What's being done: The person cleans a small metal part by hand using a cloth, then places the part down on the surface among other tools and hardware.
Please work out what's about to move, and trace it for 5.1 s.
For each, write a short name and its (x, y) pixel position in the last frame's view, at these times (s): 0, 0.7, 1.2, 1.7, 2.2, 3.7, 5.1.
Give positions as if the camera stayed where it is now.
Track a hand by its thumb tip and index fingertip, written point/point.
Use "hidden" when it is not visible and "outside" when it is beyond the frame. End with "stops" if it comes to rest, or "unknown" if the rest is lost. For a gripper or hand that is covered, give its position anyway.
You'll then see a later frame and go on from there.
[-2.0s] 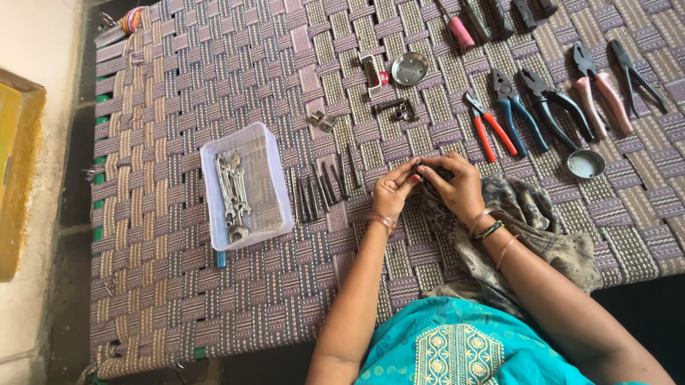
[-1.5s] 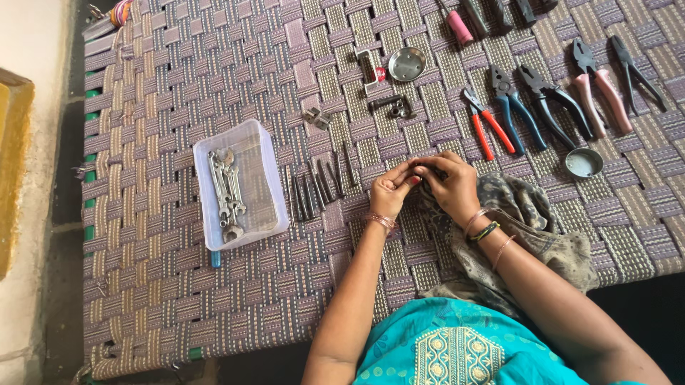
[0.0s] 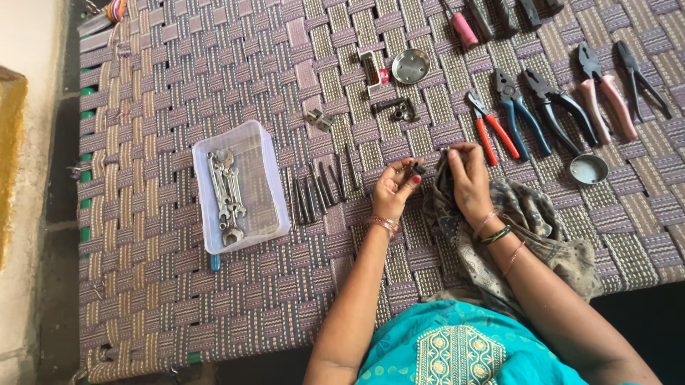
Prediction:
small metal part: (416, 169) (420, 171) (420, 175) (421, 175) (423, 175) (415, 168) (400, 180)
left hand: (418, 178)/(412, 161) (413, 178)/(410, 170) (411, 177)/(411, 174) (412, 178)/(415, 174) (411, 175)/(417, 170) (413, 177)/(417, 166) (398, 174)/(408, 172)
right hand: (453, 152)/(454, 150) (425, 181)/(430, 174) (423, 186)/(432, 169) (427, 179)/(434, 173) (430, 184)/(432, 174) (425, 175)/(428, 167) (411, 188)/(405, 168)

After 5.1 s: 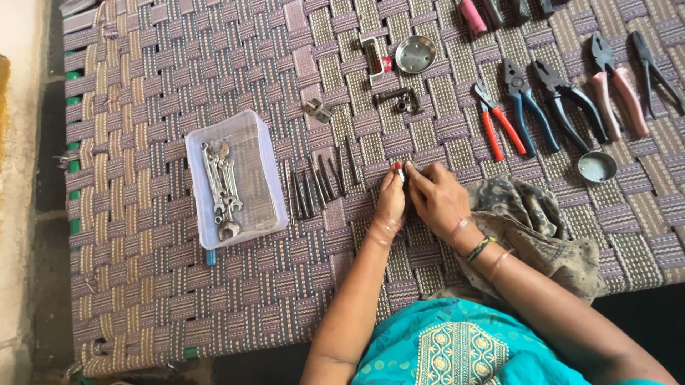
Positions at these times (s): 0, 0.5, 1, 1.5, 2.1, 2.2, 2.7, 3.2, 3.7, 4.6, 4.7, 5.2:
small metal part: (401, 174) (402, 174) (401, 176) (399, 172) (402, 176) (400, 174) (397, 175) (410, 171) (425, 172) (306, 115) (307, 116) (312, 122)
stained grey patterned cloth: (527, 234) (527, 232) (527, 235) (526, 236) (527, 234) (527, 235) (527, 234) (524, 235) (521, 232) (511, 226) stops
left hand: (399, 169)/(410, 166) (397, 169)/(407, 167) (399, 171)/(407, 167) (393, 167)/(405, 166) (399, 171)/(409, 165) (395, 167)/(408, 164) (394, 170)/(403, 165) (404, 166)/(404, 167) (422, 178)/(421, 165) (296, 119)/(296, 110) (315, 103)/(319, 96) (420, 75)/(421, 58)
right hand: (413, 186)/(407, 165) (413, 187)/(411, 160) (414, 192)/(414, 164) (406, 200)/(406, 174) (415, 183)/(415, 162) (407, 199)/(402, 175) (409, 187)/(406, 167) (454, 150)/(442, 157) (429, 161)/(433, 167) (430, 153)/(438, 168) (429, 155)/(427, 155) (420, 169)/(426, 157)

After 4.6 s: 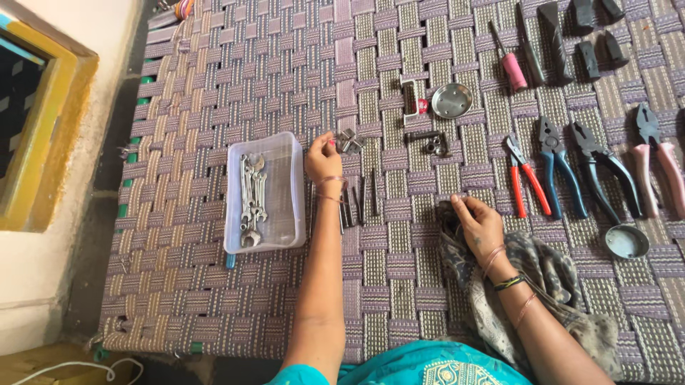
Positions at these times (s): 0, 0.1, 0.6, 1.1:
round shiny steel lid: (452, 101) (452, 101) (447, 104) (425, 194)
left hand: (329, 145)/(330, 136) (348, 133)/(353, 128) (455, 119)/(458, 102) (408, 201)/(409, 198)
right hand: (454, 198)/(460, 213) (452, 200)/(451, 200) (442, 213)/(449, 202) (474, 202)/(481, 194)

